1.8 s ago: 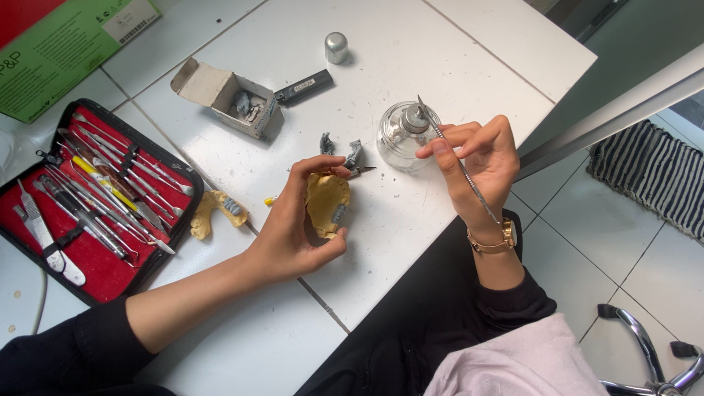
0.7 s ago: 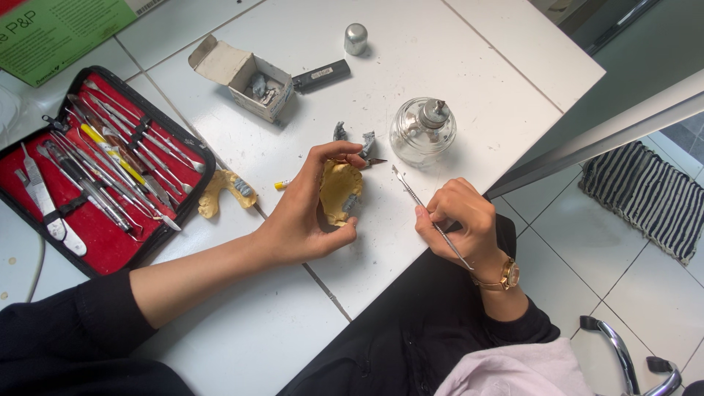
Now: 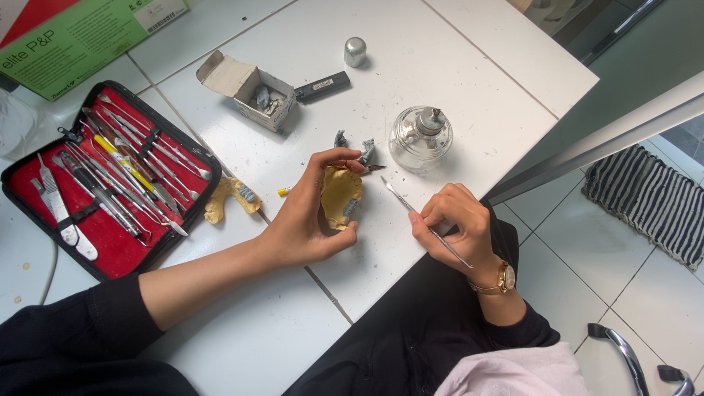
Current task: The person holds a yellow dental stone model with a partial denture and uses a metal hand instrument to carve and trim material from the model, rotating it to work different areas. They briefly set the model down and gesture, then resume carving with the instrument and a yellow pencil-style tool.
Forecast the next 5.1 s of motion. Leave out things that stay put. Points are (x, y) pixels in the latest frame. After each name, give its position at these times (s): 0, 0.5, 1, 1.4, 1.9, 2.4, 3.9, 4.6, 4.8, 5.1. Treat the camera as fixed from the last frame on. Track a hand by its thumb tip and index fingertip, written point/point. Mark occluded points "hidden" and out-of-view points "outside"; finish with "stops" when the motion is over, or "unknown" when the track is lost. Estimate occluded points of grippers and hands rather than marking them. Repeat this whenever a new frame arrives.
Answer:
yellow full-arch dental stone model: (342, 197) (341, 195) (342, 196) (341, 194) (340, 194) (343, 195) (351, 205) stops
metal double-ended wax carver: (427, 223) (434, 216) (434, 222) (492, 162) (482, 166) (462, 189) (434, 211) stops
left hand: (352, 228)/(353, 155) (351, 226)/(352, 153) (353, 227)/(354, 155) (353, 225)/(354, 152) (351, 225)/(354, 153) (349, 227)/(356, 157) (361, 242)/(373, 182) stops
right hand: (416, 214)/(433, 226) (422, 204)/(437, 218) (424, 213)/(439, 221) (479, 146)/(503, 162) (468, 148)/(490, 163) (449, 188)/(463, 176) (417, 213)/(415, 206) stops

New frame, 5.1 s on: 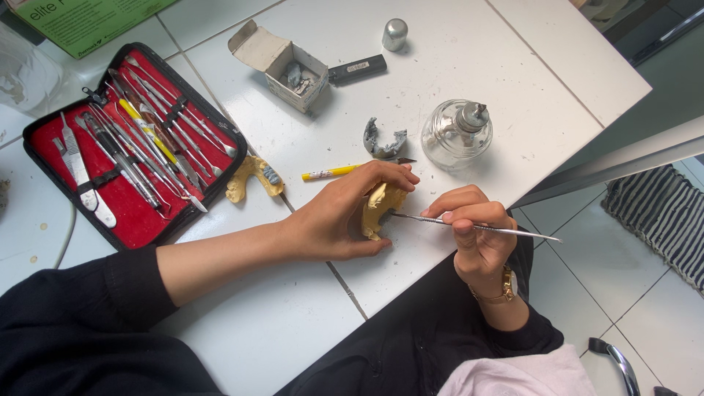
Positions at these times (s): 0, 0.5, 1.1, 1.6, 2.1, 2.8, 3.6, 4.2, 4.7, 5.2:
metal double-ended wax carver: (474, 228) (469, 230) (472, 235) (467, 234) (466, 236) (464, 238) (463, 240) (463, 241) (465, 240) (474, 240)
right hand: (460, 225)/(453, 217) (450, 225)/(446, 220) (461, 233)/(454, 224) (448, 230)/(446, 222) (445, 231)/(444, 224) (443, 236)/(439, 226) (442, 237)/(441, 227) (446, 237)/(444, 227) (451, 235)/(446, 227) (459, 236)/(452, 227)

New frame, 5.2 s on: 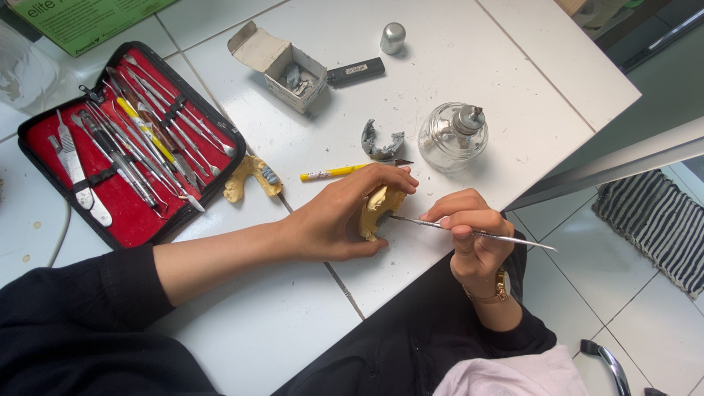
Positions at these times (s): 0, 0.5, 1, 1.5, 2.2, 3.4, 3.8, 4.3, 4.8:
yellow full-arch dental stone model: (378, 210) (376, 199) (353, 179) (362, 185) (373, 196) hidden (382, 209) stops
metal double-ended wax carver: (472, 231) (501, 213) (380, 226) (355, 206) stops
yellow pencil-style craft knife: (354, 169) (354, 169) (354, 169) (405, 167) (489, 164) (467, 249) (462, 255) (453, 261) (470, 252)
left hand: (382, 249)/(409, 190) (390, 235)/(399, 162) (387, 216)/(350, 127) (394, 229)/(374, 163) (398, 235)/(386, 164) unknown
right hand: (457, 228)/(450, 219) (464, 209)/(483, 202) (380, 276)/(374, 216) (386, 189)/(386, 169) (477, 175)/(492, 157) (420, 231)/(440, 226) (419, 233)/(436, 231) (415, 234)/(427, 237) (420, 233)/(441, 229)

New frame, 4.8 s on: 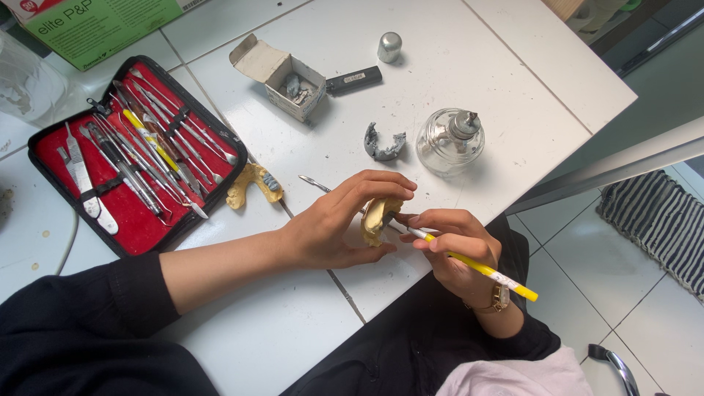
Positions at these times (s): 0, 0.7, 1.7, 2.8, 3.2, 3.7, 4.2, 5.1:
yellow full-arch dental stone model: (380, 218) (374, 218) (372, 216) (369, 218) (362, 237) (325, 215) (342, 228) (363, 256)
metal double-ended wax carver: (356, 208) (356, 208) (356, 208) (356, 208) (356, 208) (356, 208) (356, 208) (381, 251)
yellow pencil-style craft knife: (464, 259) (459, 261) (464, 251) (460, 246) (461, 267) (428, 249) (410, 237) (411, 215)
left hand: (392, 253)/(407, 196) (390, 256)/(394, 199) (387, 254)/(390, 197) (384, 252)/(389, 199) (377, 269)/(379, 216) (342, 255)/(351, 195) (360, 270)/(345, 193) (373, 297)/(369, 213)
right hand: (416, 240)/(436, 236) (411, 242)/(430, 236) (421, 238)/(434, 228) (409, 237)/(428, 225) (413, 263)/(434, 257) (417, 262)/(421, 253) (411, 273)/(419, 261) (426, 289)/(449, 280)

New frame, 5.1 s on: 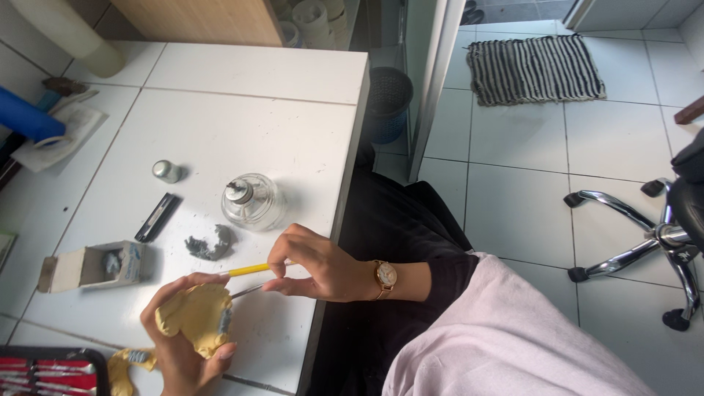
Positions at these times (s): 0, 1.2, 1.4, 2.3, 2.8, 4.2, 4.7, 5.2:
yellow full-arch dental stone model: (198, 317) (233, 287) (170, 329) (234, 291) (224, 286) (249, 297) (240, 306) (240, 293)
metal double-ended wax carver: (235, 295) (260, 272) (251, 254) (248, 244) (270, 244) (261, 265) (253, 261) (252, 228)
left hand: (237, 339)/(176, 282) (246, 308)/(148, 269) (131, 383)/(63, 303) (87, 334)/(196, 271) (84, 315)/(191, 272) (150, 347)/(213, 273) (137, 348)/(207, 278) (140, 326)/(204, 263)
right hand: (268, 296)/(278, 274) (273, 287)/(280, 268) (260, 280)/(265, 263) (254, 251)/(253, 239) (252, 265)/(259, 254) (262, 293)/(259, 273) (256, 303)/(251, 280) (252, 215)/(249, 132)

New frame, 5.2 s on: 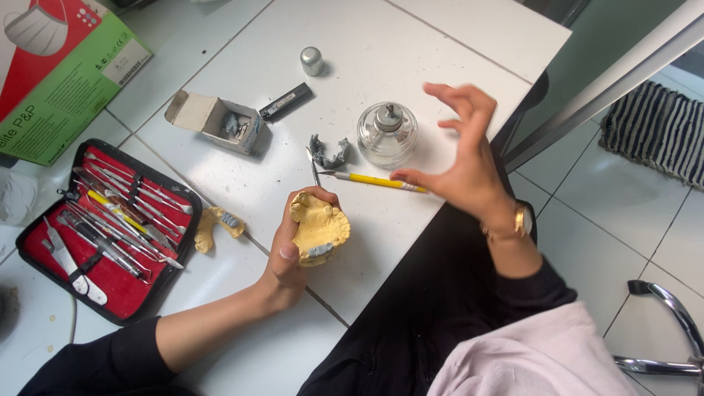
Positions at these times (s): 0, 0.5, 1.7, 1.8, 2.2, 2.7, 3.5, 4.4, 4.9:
yellow full-arch dental stone model: (319, 228) (319, 223) (328, 204) (331, 197) (336, 173) (332, 195) stops
glass spirit lamp: (387, 133) (393, 105) (419, 96) (418, 93) (420, 85) stops
left hand: (285, 243)/(329, 198) (275, 240)/(322, 195) (357, 224)/(310, 162) (358, 214)/(315, 157) (367, 182)/(325, 126) (427, 241)/(459, 185) (441, 265)/(431, 180) (436, 290)/(432, 219) (436, 289)/(436, 239)
right hand: (393, 176)/(451, 97) (395, 145)/(426, 55) (413, 120)/(455, 63) (412, 113)/(453, 57) (440, 99)/(497, 51) (524, 90)/(516, 84) (548, 122)/(514, 118) (526, 157)/(499, 151) (506, 196)/(498, 164)

